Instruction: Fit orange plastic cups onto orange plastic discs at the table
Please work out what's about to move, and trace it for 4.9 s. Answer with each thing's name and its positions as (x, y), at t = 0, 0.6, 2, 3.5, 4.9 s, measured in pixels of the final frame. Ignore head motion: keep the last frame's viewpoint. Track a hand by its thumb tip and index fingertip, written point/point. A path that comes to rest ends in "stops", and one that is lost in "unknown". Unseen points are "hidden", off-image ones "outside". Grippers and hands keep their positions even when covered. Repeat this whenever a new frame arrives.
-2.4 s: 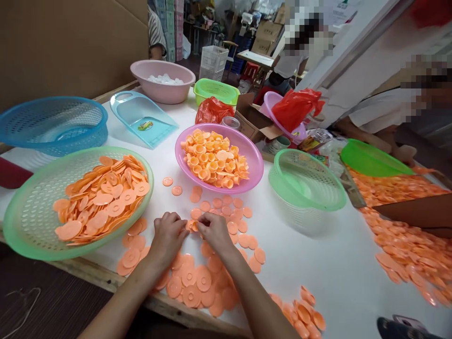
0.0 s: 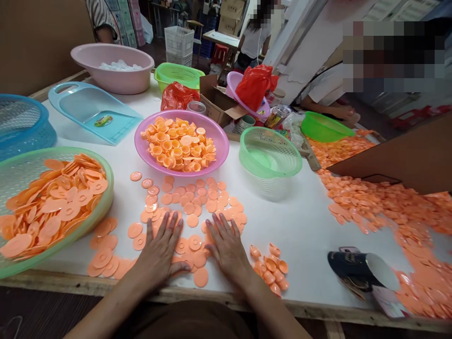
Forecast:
left hand: (190, 264)/(185, 220) (184, 298)/(190, 253) (173, 283)/(179, 270) (117, 288)/(121, 272) (185, 261)/(193, 248)
right hand: (209, 241)/(206, 221) (212, 252)/(206, 244) (199, 268)/(199, 265) (151, 272)/(150, 272) (256, 247)/(250, 249)

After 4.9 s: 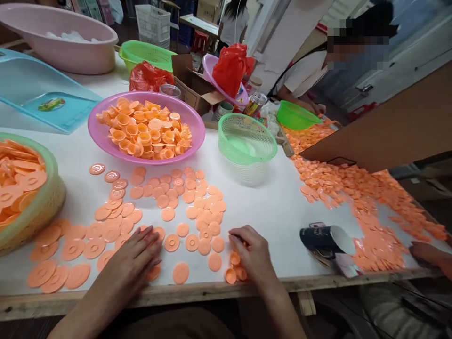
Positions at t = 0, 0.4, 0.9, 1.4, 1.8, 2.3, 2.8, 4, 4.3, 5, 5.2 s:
orange plastic disc: (191, 242) (191, 242) (191, 242) (197, 238) (195, 241) (203, 234) (194, 235) hidden hidden hidden hidden
orange plastic cup: hidden hidden hidden (207, 237) (199, 238) (203, 237) (195, 241) hidden hidden hidden hidden
orange plastic cup: hidden hidden hidden hidden hidden hidden hidden hidden hidden (225, 249) (194, 244)
left hand: (157, 258)/(166, 243) (180, 263)/(189, 244) (195, 278)/(203, 248) (192, 273)/(202, 244) (187, 255)/(198, 246) (198, 229)/(198, 239) (199, 245)/(200, 236) (191, 191)/(191, 190) (174, 240)/(178, 239) (183, 243)/(187, 238) (186, 244)/(187, 240)
right hand: (233, 233)/(227, 236) (209, 250)/(204, 256) (248, 236)/(242, 235) (212, 241)/(206, 246) (202, 242)/(198, 249) (207, 242)/(199, 251) (206, 257)/(194, 252) (257, 242)/(250, 242) (234, 244)/(231, 249) (228, 246)/(220, 250) (199, 240)/(197, 243)

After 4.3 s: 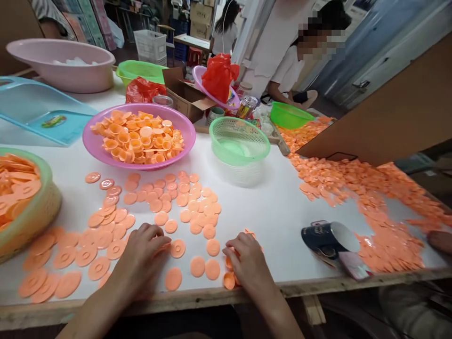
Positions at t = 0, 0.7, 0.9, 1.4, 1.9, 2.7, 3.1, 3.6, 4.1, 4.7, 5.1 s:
orange plastic disc: (177, 249) (181, 245) (180, 246) (183, 240) (179, 239) hidden hidden hidden hidden hidden hidden
orange plastic cup: hidden (220, 251) (188, 247) (186, 242) (182, 242) hidden hidden hidden hidden hidden hidden
orange plastic disc: hidden hidden hidden hidden hidden (162, 245) (169, 245) (171, 245) (173, 242) (167, 243) (169, 258)
orange plastic cup: hidden hidden hidden hidden hidden hidden (228, 226) (175, 243) (177, 244) (172, 246) (173, 263)
left hand: (167, 244)/(172, 243) (177, 247)/(181, 242) (180, 247)/(181, 243) (179, 243)/(184, 246) (179, 242)/(176, 253) (161, 223)/(163, 225) (163, 245)/(166, 247) (169, 248)/(171, 254) (173, 241)/(172, 251) (173, 250)/(177, 237) (174, 268)/(180, 251)
right hand: (230, 247)/(227, 251) (222, 249)/(215, 253) (193, 243)/(191, 246) (189, 242)/(189, 247) (184, 239)/(184, 248) (258, 231)/(256, 229) (225, 228)/(221, 223) (178, 247)/(171, 254) (178, 248)/(173, 259) (177, 260)/(164, 257) (184, 263)/(178, 248)

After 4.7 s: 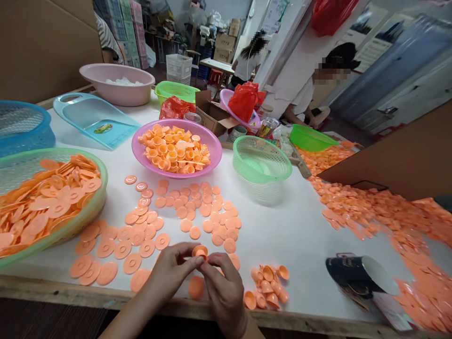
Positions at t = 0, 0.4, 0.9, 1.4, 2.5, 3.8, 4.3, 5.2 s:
orange plastic disc: (200, 250) (204, 264) (200, 263) hidden hidden hidden hidden hidden
orange plastic cup: (201, 254) (204, 271) (201, 270) hidden hidden hidden hidden hidden
orange plastic disc: hidden hidden hidden (175, 241) (197, 248) (199, 246) (191, 175) hidden
orange plastic cup: hidden hidden hidden hidden (251, 257) (201, 247) (193, 178) hidden
orange plastic disc: hidden hidden hidden hidden hidden hidden (184, 270) (196, 255)
orange plastic cup: hidden hidden hidden hidden hidden hidden (254, 272) (200, 257)
left hand: (203, 258)/(204, 246) (205, 276)/(209, 260) (200, 276)/(206, 263) (172, 240)/(177, 240) (193, 251)/(196, 248) (196, 242)/(197, 251) (188, 177)/(189, 181) (194, 257)/(194, 263)
right hand: (206, 268)/(195, 264) (213, 273)/(210, 257) (205, 270)/(199, 260) (221, 184)/(220, 175) (257, 262)/(249, 263) (203, 250)/(197, 257) (258, 261)/(251, 253) (206, 253)/(207, 258)

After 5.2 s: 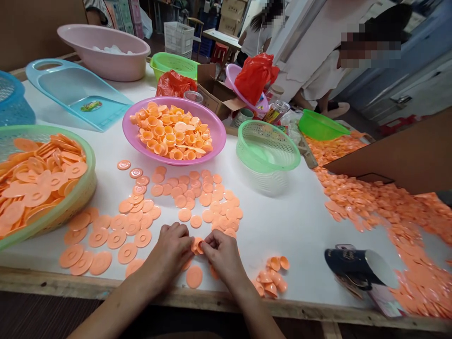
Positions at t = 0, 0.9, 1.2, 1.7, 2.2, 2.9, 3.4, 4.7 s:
orange plastic disc: hidden (196, 222) (196, 222) (196, 222) (196, 222) (188, 226) (185, 230) hidden
orange plastic cup: hidden hidden (288, 265) (247, 252) (201, 244) (189, 227) (187, 231) hidden
orange plastic disc: hidden hidden (181, 257) (181, 257) (181, 257) (181, 257) (181, 257) (189, 244)
left hand: (192, 246)/(192, 252) (194, 240)/(191, 248) (195, 142)/(182, 128) (159, 244)/(168, 241) (175, 249)/(179, 251) (183, 229)/(184, 234) (182, 227)/(181, 234) (190, 246)/(193, 239)
right hand: (205, 243)/(206, 248) (204, 242)/(200, 247) (286, 244)/(280, 242) (255, 246)/(247, 246) (205, 240)/(204, 243) (191, 229)/(193, 233) (191, 228)/(187, 233) (197, 239)/(196, 246)

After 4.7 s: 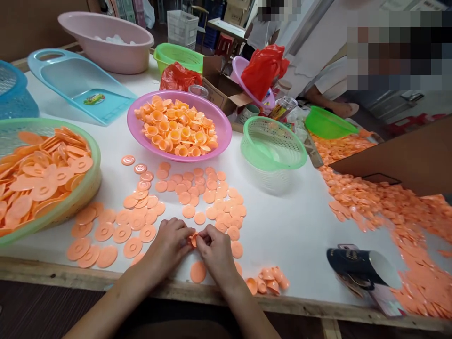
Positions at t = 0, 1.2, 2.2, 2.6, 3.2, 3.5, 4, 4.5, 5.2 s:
orange plastic cup: hidden hidden (255, 255) (201, 240) (198, 234) (199, 240) hidden hidden hidden
orange plastic cup: hidden hidden hidden (265, 267) (265, 267) (265, 267) (265, 267) (256, 262) (210, 234)
left hand: (194, 242)/(197, 236) (195, 150)/(194, 148) (191, 244)/(195, 237) (195, 243)/(196, 239) (194, 235)/(192, 243) (193, 236)/(192, 243) (174, 207)/(178, 205) (192, 233)/(196, 233) (199, 235)/(201, 232)
right hand: (201, 236)/(200, 243) (280, 257)/(277, 249) (254, 249)/(250, 248) (204, 235)/(205, 240) (203, 235)/(203, 243) (205, 236)/(200, 241) (267, 257)/(260, 252) (259, 255)/(254, 252) (213, 232)/(210, 234)

